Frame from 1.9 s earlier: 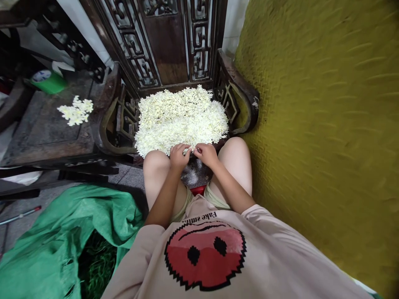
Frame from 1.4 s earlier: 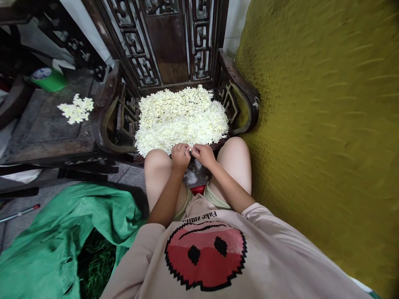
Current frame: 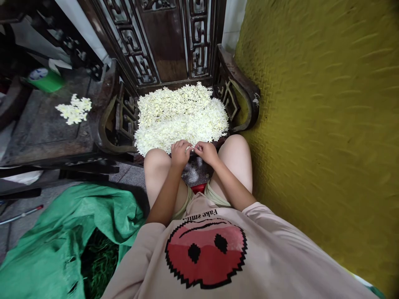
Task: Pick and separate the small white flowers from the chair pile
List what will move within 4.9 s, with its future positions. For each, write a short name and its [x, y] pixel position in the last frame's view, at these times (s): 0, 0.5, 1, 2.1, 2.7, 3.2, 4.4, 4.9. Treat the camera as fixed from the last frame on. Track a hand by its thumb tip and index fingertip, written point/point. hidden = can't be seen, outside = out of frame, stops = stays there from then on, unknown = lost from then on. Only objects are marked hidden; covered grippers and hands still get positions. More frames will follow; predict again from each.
right hand: [195, 149]/[195, 151] [192, 145]/[192, 147] [191, 146]/[194, 152] [189, 149]/[191, 155] [192, 144]/[189, 145] [195, 144]/[194, 147] stops

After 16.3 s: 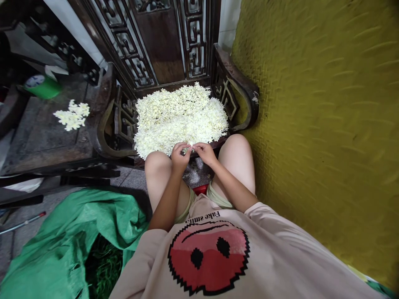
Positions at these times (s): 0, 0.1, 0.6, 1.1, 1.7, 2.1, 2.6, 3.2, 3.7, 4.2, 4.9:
small white flower sprig: [191, 148] [191, 147] [191, 148] [191, 148] [191, 148] [191, 149] [190, 150] [179, 148] [187, 148] [186, 147] [190, 148]
left hand: [192, 148]/[191, 147] [192, 148]/[192, 147] [191, 148]/[191, 148] [191, 147]/[190, 148] [191, 147]/[189, 147] [192, 147]/[190, 148] [191, 148]/[190, 149] [179, 142]/[177, 146] [190, 147]/[186, 146] stops
right hand: [191, 145]/[190, 150] [191, 145]/[190, 149] [192, 145]/[190, 150] [191, 146]/[190, 151] [191, 147]/[190, 151] [191, 147]/[191, 151] [193, 149]/[193, 152] [197, 146]/[196, 150] [196, 148]/[198, 153] [197, 146]/[199, 149] [191, 146]/[192, 148]

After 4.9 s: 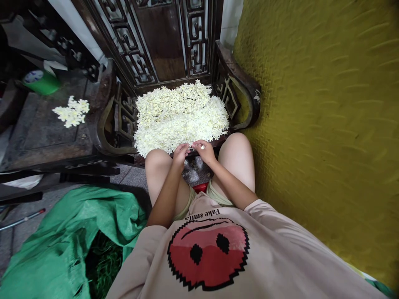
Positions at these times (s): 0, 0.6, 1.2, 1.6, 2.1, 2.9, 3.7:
small white flower sprig: [191, 146] [193, 147] [191, 146] [189, 148] [188, 149] [181, 144] [192, 146]
left hand: [190, 143]/[188, 145] [193, 143]/[191, 146] [191, 143]/[187, 147] [191, 144]/[187, 148] [191, 145]/[185, 149] [183, 139]/[179, 147] [193, 143]/[189, 145]

